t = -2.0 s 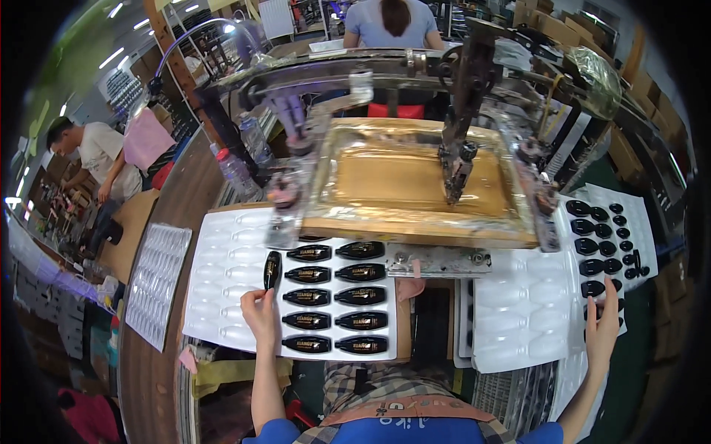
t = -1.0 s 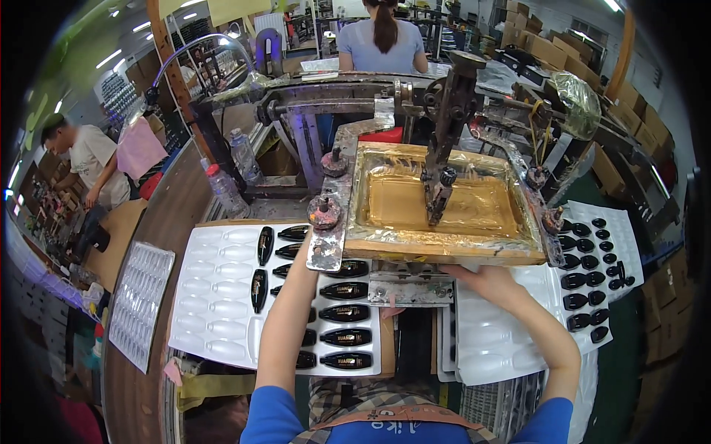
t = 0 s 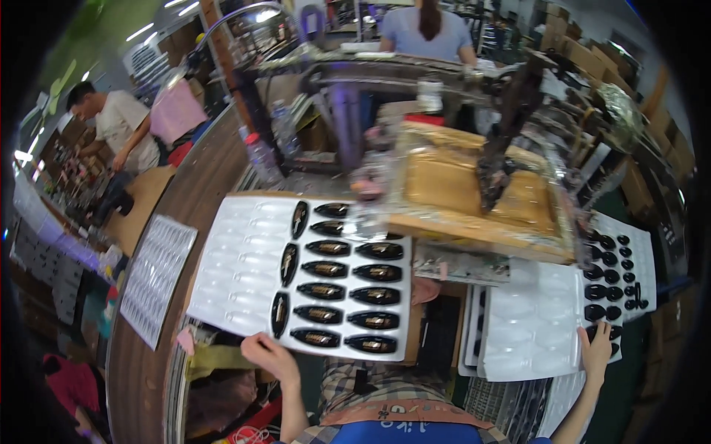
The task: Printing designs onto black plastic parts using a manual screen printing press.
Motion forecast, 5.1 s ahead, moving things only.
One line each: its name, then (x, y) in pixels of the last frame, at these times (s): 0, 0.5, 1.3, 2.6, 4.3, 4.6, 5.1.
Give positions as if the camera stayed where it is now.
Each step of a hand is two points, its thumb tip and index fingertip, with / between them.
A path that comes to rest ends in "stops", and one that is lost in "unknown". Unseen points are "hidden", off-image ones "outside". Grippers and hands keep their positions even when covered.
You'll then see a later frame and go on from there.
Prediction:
black oval plastic part: (593, 333) (545, 262) hidden (272, 207) (268, 222) stops
black oval plastic part: (594, 312) (594, 312) (594, 312) hidden (263, 241) stops
left hand: (263, 335)/(262, 337) (389, 210)/(397, 201) (250, 193)/(252, 200) (251, 191)/(253, 194) (242, 230)/(242, 231) (345, 218)/(344, 200) (351, 181)/(359, 172)
right hand: (588, 330)/(600, 323) (540, 281)/(549, 254) (589, 295)/(605, 280) (531, 272)/(540, 250) (593, 275)/(605, 265) (587, 272)/(590, 259) (456, 259)/(466, 233)

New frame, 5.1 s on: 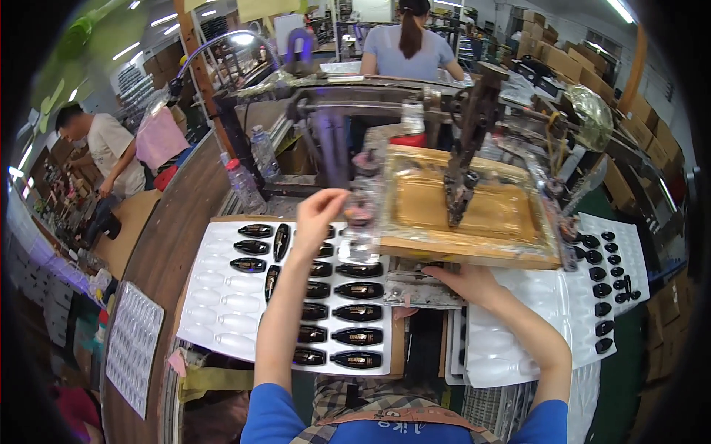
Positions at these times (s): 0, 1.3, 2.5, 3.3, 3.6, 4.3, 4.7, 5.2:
black oval plastic part: (578, 253) hidden hidden (233, 303) (227, 326) (234, 327) stops
black oval plastic part: (565, 233) (565, 233) (563, 234) hidden hidden hidden hidden (217, 339)
black oval plastic part: (603, 345) (603, 345) (603, 345) (603, 345) (603, 319) (569, 282) hidden hidden
left hand: (318, 206)/(325, 196) (347, 218)/(346, 206) (349, 245)/(346, 231) (212, 290)/(214, 290) (206, 315)/(209, 320) (357, 239)/(355, 224) (361, 206)/(366, 194) (194, 332)/(183, 327)
right hand: (427, 274)/(436, 247) (460, 271)/(470, 239) (560, 235)/(565, 224) (538, 280)/(550, 258) (599, 313)/(611, 304) (572, 297)/(578, 278) (450, 269)/(457, 247) (539, 275)/(549, 254)

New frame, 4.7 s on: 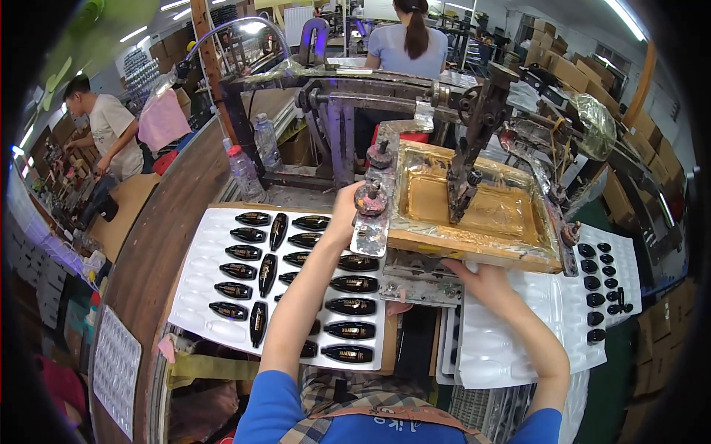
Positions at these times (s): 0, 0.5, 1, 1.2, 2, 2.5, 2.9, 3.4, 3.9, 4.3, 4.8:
black oval plastic part: hidden (212, 321) (228, 330) stops
black oval plastic part: (595, 335) (595, 335) (591, 312) (594, 334) hidden hidden hidden hidden hidden (288, 208) (211, 231)
left hand: (369, 198)/(374, 187) (190, 313)/(179, 308) (189, 312)/(185, 306) (242, 265)/(243, 258) (357, 183)/(364, 179) (199, 205)/(201, 217) (204, 205)/(198, 219) (242, 187)/(239, 188) (393, 189)/(394, 183) (273, 187)/(270, 184) (194, 224)/(193, 229)
right hand: (452, 266)/(460, 246) (537, 281)/(549, 262) (589, 316)/(601, 307) (591, 327)/(608, 320) (452, 268)/(459, 251) (541, 279)/(549, 265) (595, 305)/(603, 305) (602, 311)/(606, 304) (494, 282)/(500, 259) (437, 277)/(447, 253) (591, 290)/(603, 282)

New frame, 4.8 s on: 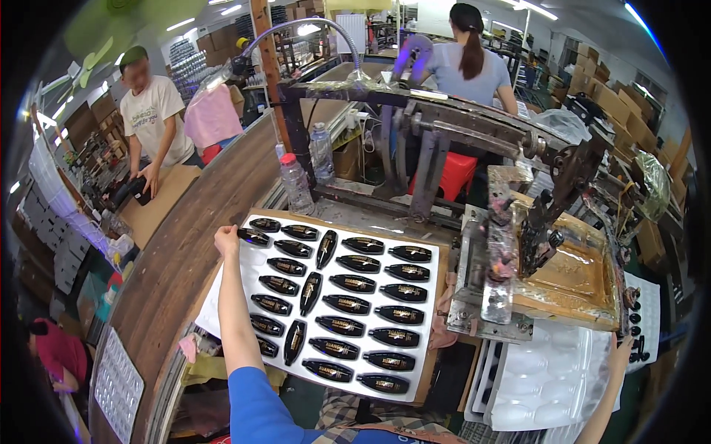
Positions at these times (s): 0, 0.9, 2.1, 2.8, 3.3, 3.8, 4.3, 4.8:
black oval plastic part: hidden hidden hidden (409, 244) (238, 267) stops
left hand: (236, 225)/(234, 230) (446, 226)/(449, 220) (315, 226)/(313, 218) (394, 218)/(397, 212) (218, 254)/(217, 255) (275, 276)/(276, 270) (390, 371)/(377, 366) (400, 381)/(390, 378)
right hand: (618, 339)/(630, 332) (527, 316)/(535, 293) (621, 326)/(627, 318) (490, 311)/(500, 292) (563, 327)/(574, 310) (622, 316)/(634, 308) (619, 312)/(629, 307) (624, 311)/(629, 305)

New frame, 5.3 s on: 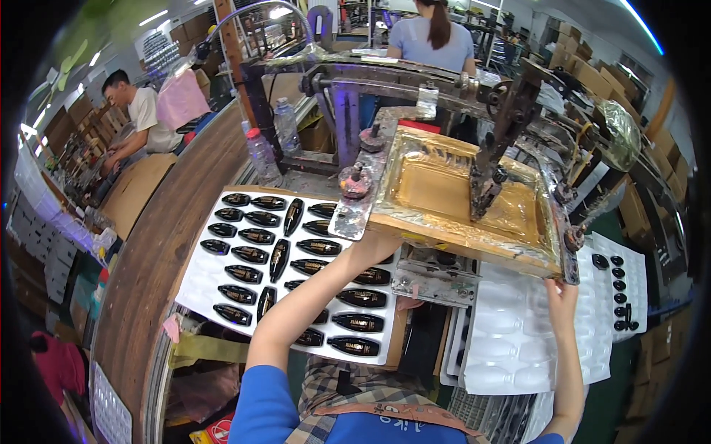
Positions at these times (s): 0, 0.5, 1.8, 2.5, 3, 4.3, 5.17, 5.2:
black oval plastic part: (559, 282) hidden hidden hidden hidden (209, 275) stops
left hand: (406, 227)/(408, 208) (373, 188)/(369, 169) (186, 257)/(186, 254) (291, 256)/(294, 250) (386, 223)/(387, 211) (190, 254)/(195, 252) (186, 261)/(184, 274) (188, 256)/(185, 267)
right hand: (554, 280)/(561, 262) (459, 266)/(467, 246) (452, 267)/(450, 255) (582, 253)/(596, 245) (595, 256)/(604, 247) (499, 289)/(510, 253) (548, 326)/(555, 305) (550, 329)/(557, 308)

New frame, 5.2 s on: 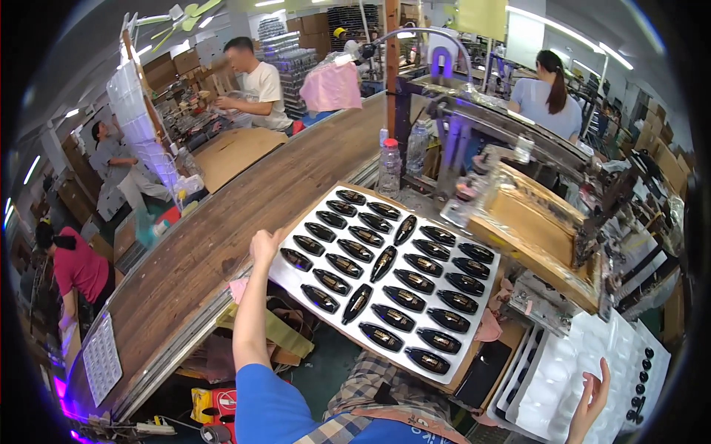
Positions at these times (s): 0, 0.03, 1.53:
left hand: (282, 234)/(274, 245) (287, 230)/(279, 239) (462, 220)/(465, 221)
right hand: (593, 379)/(602, 363) (593, 383)/(603, 366) (507, 429)/(502, 419)

